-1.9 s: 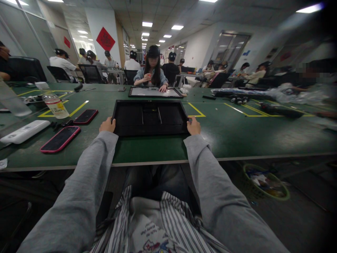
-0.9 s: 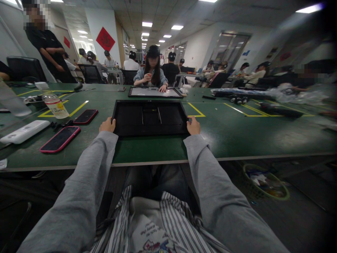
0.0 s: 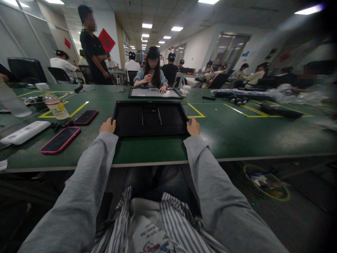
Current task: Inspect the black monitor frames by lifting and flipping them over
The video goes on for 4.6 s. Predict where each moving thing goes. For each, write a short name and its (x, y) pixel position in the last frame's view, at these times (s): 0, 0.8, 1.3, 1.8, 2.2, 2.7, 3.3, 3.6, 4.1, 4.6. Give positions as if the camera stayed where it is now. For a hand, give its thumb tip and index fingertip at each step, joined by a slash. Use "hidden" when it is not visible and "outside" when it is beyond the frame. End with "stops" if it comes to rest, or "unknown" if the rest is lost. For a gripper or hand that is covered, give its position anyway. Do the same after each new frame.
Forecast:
black monitor bezel frame: (151, 118) (156, 117) (177, 114) (157, 116) (152, 118) (152, 117) (152, 117) (152, 116) (152, 117) (152, 105)
black monitor back housing: (151, 119) (156, 117) (177, 114) (157, 117) (152, 119) stops
left hand: (115, 121)/(112, 119) (123, 119)/(120, 118) (155, 122)/(151, 116) (124, 121)/(122, 116) (117, 123)/(114, 120) (117, 121)/(115, 120) (117, 121)/(116, 120) (118, 122)/(115, 119) (117, 122)/(115, 119) (113, 115)/(110, 109)
right hand: (188, 123)/(188, 119) (196, 118)/(196, 116) (194, 120)/(192, 118) (193, 122)/(195, 118) (190, 123)/(191, 118) (190, 122)/(190, 117) (189, 123)/(190, 118) (190, 123)/(190, 117) (190, 123)/(190, 118) (194, 118)/(195, 110)

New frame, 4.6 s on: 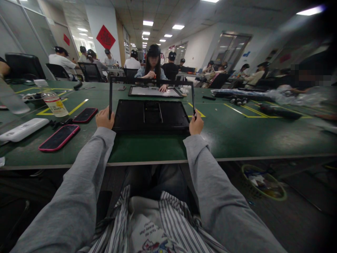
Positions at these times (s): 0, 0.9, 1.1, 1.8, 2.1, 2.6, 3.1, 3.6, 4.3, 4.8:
black monitor bezel frame: (152, 104) (152, 115) stops
left hand: (113, 114)/(110, 107) (116, 120)/(114, 117) stops
right hand: (194, 117)/(196, 110) (190, 121)/(191, 116) stops

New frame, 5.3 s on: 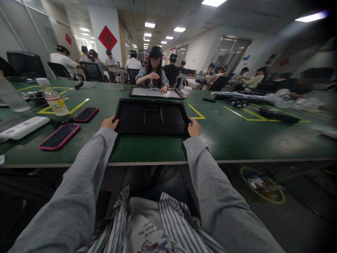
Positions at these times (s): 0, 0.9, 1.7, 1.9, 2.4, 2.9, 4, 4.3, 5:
black monitor bezel frame: (153, 117) (153, 117) (153, 117) (153, 116) (153, 116) (157, 97) (152, 115) stops
left hand: (118, 120)/(115, 118) (118, 120)/(116, 118) (118, 121)/(116, 118) (118, 120)/(116, 118) (118, 120)/(116, 118) (112, 109)/(107, 100) (118, 120)/(116, 118) stops
right hand: (190, 124)/(190, 119) (190, 124)/(190, 119) (190, 124)/(190, 119) (190, 124)/(190, 119) (190, 124)/(190, 119) (202, 116)/(207, 105) (190, 124)/(190, 118) stops

